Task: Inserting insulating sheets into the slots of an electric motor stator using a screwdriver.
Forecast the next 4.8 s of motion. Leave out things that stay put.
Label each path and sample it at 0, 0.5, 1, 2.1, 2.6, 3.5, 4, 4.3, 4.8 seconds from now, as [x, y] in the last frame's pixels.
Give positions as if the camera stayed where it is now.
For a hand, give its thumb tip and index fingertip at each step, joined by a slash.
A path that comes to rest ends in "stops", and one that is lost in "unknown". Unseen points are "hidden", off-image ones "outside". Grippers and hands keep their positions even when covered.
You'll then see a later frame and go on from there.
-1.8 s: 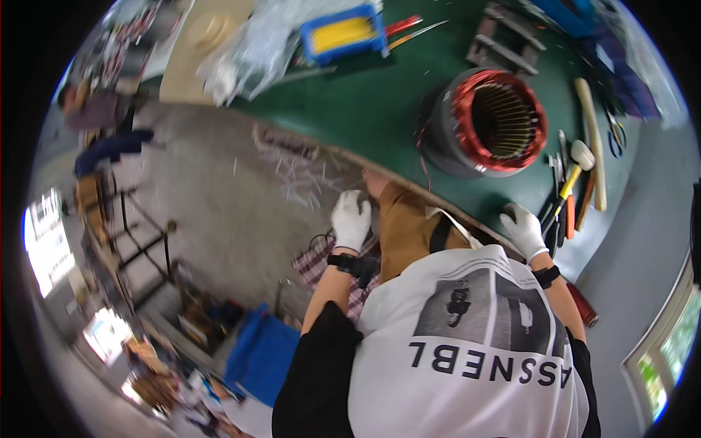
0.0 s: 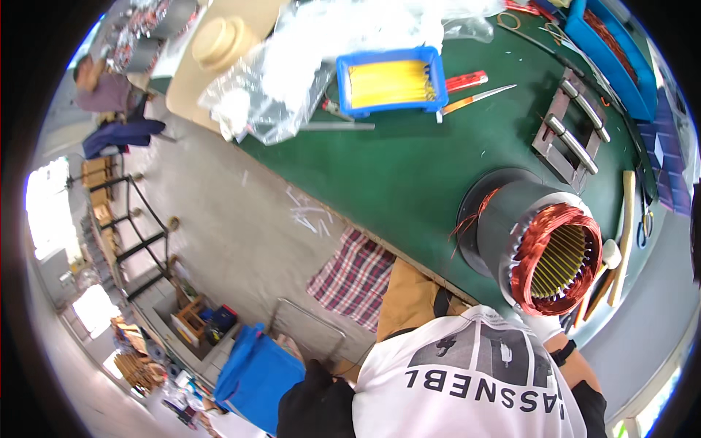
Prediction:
left hand: [415, 214]/[411, 206] [342, 214]/[341, 208] [405, 225]/[409, 215] [402, 226]/[412, 215] [434, 244]/[444, 238] [558, 81]/[557, 72] [552, 49]/[546, 43] [547, 38]/[542, 31] [554, 36]/[554, 28]
right hand: [528, 306]/[523, 292] [510, 302]/[521, 309] [492, 312]/[487, 316] [427, 259]/[419, 257] [472, 295]/[473, 293] [496, 273]/[499, 279] [480, 277]/[490, 279] [471, 275]/[482, 273] [485, 271]/[491, 281]

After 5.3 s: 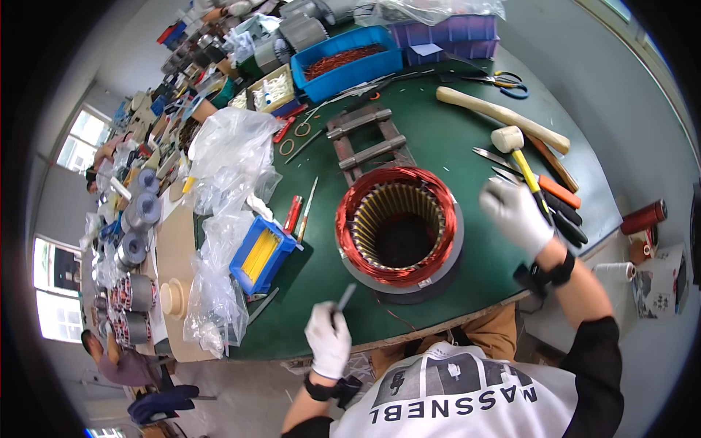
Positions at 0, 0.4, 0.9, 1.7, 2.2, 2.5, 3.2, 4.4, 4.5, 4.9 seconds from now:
white insulating strip: [344, 299] [363, 320] [372, 319] [379, 309] [355, 337] [237, 347] [434, 265] [454, 253] [452, 254] [451, 259]
long flat metal tool with black handle: [444, 72] [444, 72] [441, 72] [514, 214] [510, 270] [471, 216] [516, 215] [495, 294] [488, 289] [480, 293]
left hand: [334, 310]/[334, 305] [355, 327]/[353, 322] [361, 330]/[357, 321] [354, 319]/[355, 315] [342, 356]/[345, 349] [244, 362]/[240, 351] [407, 286]/[416, 279] [432, 273]/[432, 272] [431, 277]/[428, 276] [418, 279]/[424, 272]
right hand: [481, 198]/[484, 201] [419, 91]/[423, 84] [412, 77]/[407, 73] [518, 229]/[517, 217] [505, 278]/[498, 278] [459, 239]/[468, 218] [513, 251]/[508, 222] [512, 325]/[496, 297] [503, 316]/[487, 293] [491, 317]/[478, 295]

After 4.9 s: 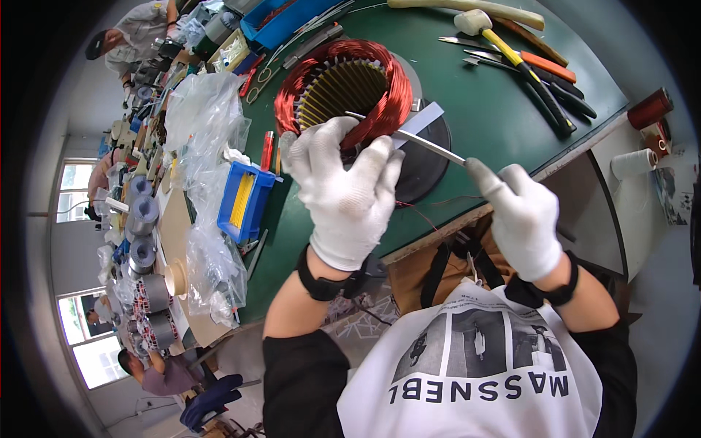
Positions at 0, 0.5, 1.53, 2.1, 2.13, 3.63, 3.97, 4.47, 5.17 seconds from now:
motor stator with copper windings: [348, 104] [349, 104] [346, 111] [343, 109] [342, 105] [361, 107] [363, 104] [356, 108] [356, 111]
white insulating strip: [416, 124] [420, 116] [396, 137] [417, 118] [418, 116] [425, 137] [415, 134] [427, 127] [428, 127]
long flat metal tool with black handle: [471, 165] [525, 163] [545, 176] [496, 149] [491, 145] [485, 165] [536, 174] [520, 142] [531, 192]
left hand: [386, 159]/[386, 143] [398, 145]/[393, 133] [385, 162]/[379, 155] [405, 142]/[398, 139] [405, 144]/[398, 141] [405, 161]/[402, 147] [405, 159]/[397, 161] [411, 154]/[406, 150] [414, 151]/[408, 149]
right hand: [496, 198]/[467, 165] [559, 198]/[532, 159] [578, 214]/[554, 166] [523, 175]/[498, 139] [518, 172]/[493, 138] [516, 194]/[492, 157] [567, 209]/[545, 165] [545, 177]/[514, 129] [563, 228]/[542, 180]

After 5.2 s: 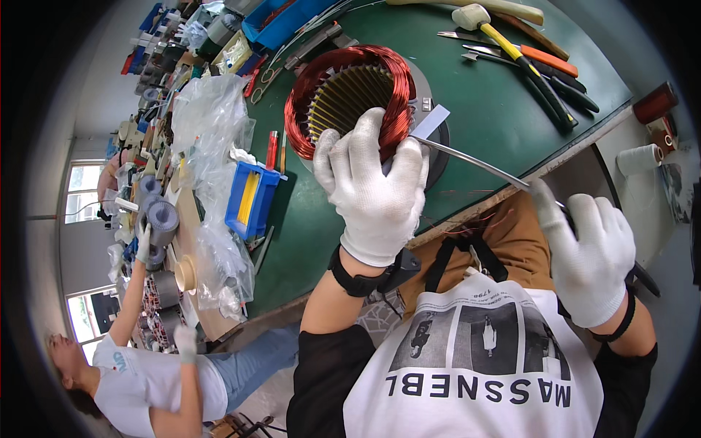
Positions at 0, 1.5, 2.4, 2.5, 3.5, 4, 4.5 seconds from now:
motor stator with copper windings: [357, 109] [338, 114] [339, 112] [340, 113] [346, 104] [357, 104] [344, 116]
white insulating strip: [428, 124] [415, 105] [410, 119] [411, 117] [414, 114] [436, 117] [399, 145]
long flat metal tool with black handle: [531, 189] [526, 149] [527, 177] [516, 175] [523, 171] [487, 153] [506, 197]
left hand: [415, 148]/[408, 146] [412, 135]/[404, 126] [396, 149]/[391, 145] [398, 147]/[393, 142] [405, 144]/[400, 134] [416, 144]/[411, 135] [373, 170]/[375, 158]
right hand: [564, 227]/[541, 178] [554, 180]/[518, 137] [558, 210]/[533, 168] [543, 208]/[513, 163] [553, 207]/[529, 162] [505, 177]/[481, 145] [533, 238]/[512, 198]

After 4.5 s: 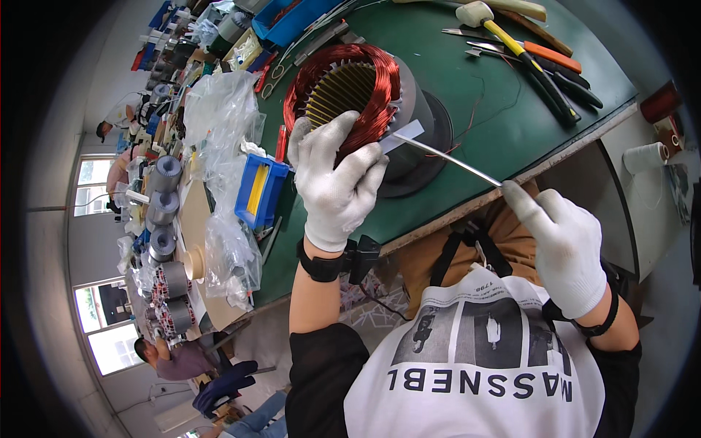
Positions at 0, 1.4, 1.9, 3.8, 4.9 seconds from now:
motor stator with copper windings: [350, 109] [349, 104] [348, 106] [367, 113] [367, 113]
white insulating strip: [400, 136] [411, 96] [414, 114] [321, 192] [322, 206]
long flat metal tool with black handle: [506, 187] [530, 152] [504, 133] [473, 104] [473, 104]
left hand: [376, 160]/[377, 148] [411, 119]/[401, 114] [399, 137]/[396, 128] [369, 214]/[320, 198] [233, 243]/[232, 242]
right hand: [533, 229]/[510, 187] [565, 188]/[535, 149] [545, 164]/[495, 131] [466, 150]/[461, 141] [459, 150]/[454, 145]

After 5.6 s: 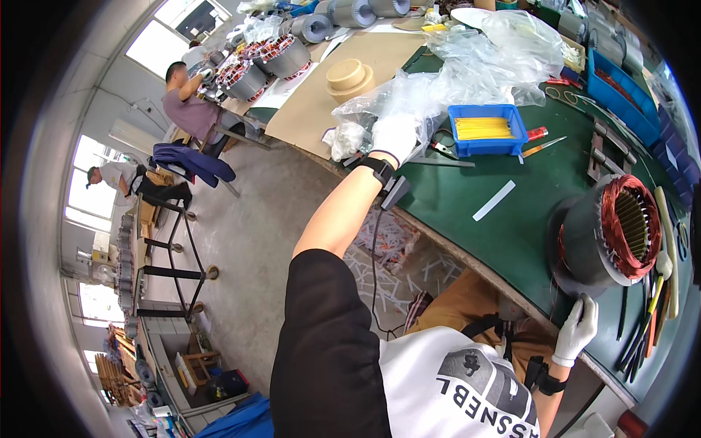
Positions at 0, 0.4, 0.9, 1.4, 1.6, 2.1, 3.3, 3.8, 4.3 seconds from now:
left hand: [411, 127]/[410, 127] [391, 123]/[386, 127] [412, 127]/[404, 109] [380, 111]/[372, 113] [400, 125]/[397, 122] [410, 124]/[408, 117] [376, 130]/[366, 118] [397, 138]/[385, 129] [398, 146]/[384, 131]

